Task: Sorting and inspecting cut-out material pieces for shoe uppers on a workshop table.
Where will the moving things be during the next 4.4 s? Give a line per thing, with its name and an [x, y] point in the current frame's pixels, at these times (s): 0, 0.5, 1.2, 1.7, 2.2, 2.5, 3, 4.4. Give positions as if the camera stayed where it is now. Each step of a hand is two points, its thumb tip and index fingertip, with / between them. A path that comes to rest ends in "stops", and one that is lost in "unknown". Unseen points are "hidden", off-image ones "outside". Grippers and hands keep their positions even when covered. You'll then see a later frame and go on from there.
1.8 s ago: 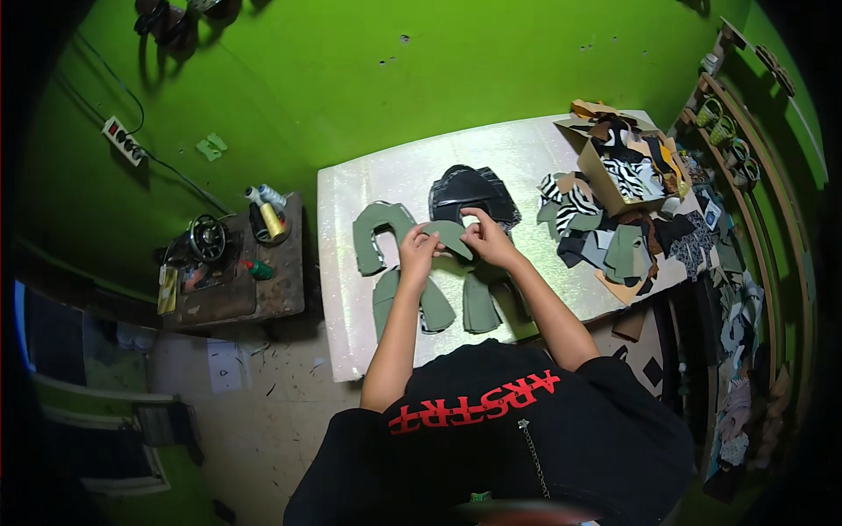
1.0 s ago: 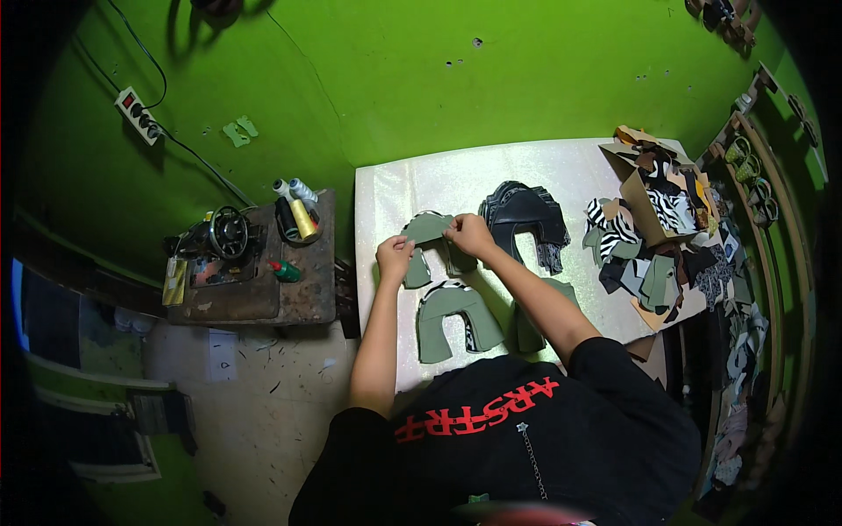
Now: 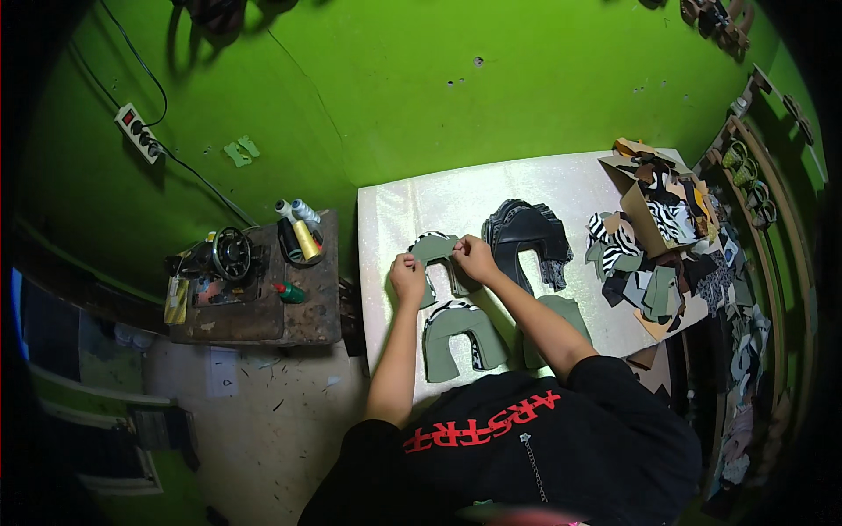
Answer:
green U-shaped shoe upper: [663, 277] [663, 277] [663, 277] [651, 278] [650, 271] [646, 267] [574, 268] [432, 248]
left hand: [420, 264]/[410, 259] [493, 261]/[485, 249] [613, 269]/[612, 261] [641, 289]/[638, 279] [637, 278]/[632, 268] [643, 273]/[641, 267] [572, 271]/[577, 258] [413, 286]/[405, 266]
right hand: [455, 252]/[462, 249] [528, 256]/[527, 255] [648, 274]/[651, 271] [645, 288]/[655, 279] [648, 282]/[650, 277] [651, 278]/[658, 269] [587, 278]/[583, 271] [463, 259]/[466, 248]

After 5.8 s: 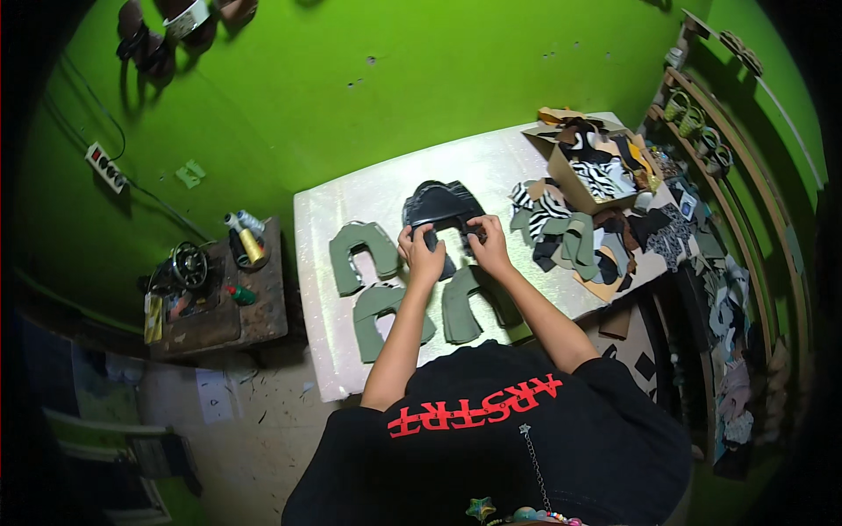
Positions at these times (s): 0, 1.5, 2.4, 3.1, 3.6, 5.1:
green crescent-shaped cut-out: hidden hidden [481, 216] [367, 252] [355, 238] [354, 233]
left hand: [441, 245]/[429, 229] [519, 224]/[512, 225] [460, 222]/[454, 222] [355, 265]/[350, 258] [347, 254]/[344, 254] [490, 232]/[479, 218]
right hand: [472, 238]/[472, 226] [525, 262]/[525, 236] [506, 206]/[480, 216] [380, 247]/[383, 242] [369, 235]/[376, 232] [550, 242]/[557, 249]

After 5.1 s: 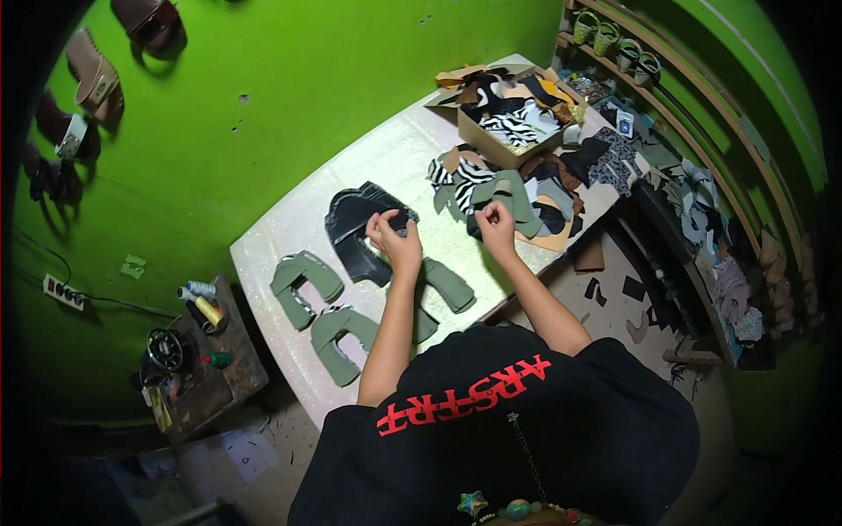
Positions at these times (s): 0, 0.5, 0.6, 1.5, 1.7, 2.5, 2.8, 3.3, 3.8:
green U-shaped shoe upper: [509, 185] [504, 186] [503, 187] [515, 135] [515, 131] [453, 182] [410, 211] [338, 266] [295, 273]
left hand: [410, 224]/[395, 215] [493, 214]/[488, 204] [499, 214]/[490, 202] [494, 208]/[491, 202] [490, 201]/[487, 194] [451, 230]/[442, 221] [396, 263]/[395, 266] [329, 308]/[332, 299] [288, 309]/[288, 304]
right hand: [477, 212]/[486, 217] [513, 190]/[522, 179] [511, 193]/[519, 181] [519, 131]/[517, 129] [521, 127]/[516, 127] [460, 166]/[448, 173] [416, 186]/[404, 205] [350, 262]/[345, 264] [323, 265]/[325, 262]

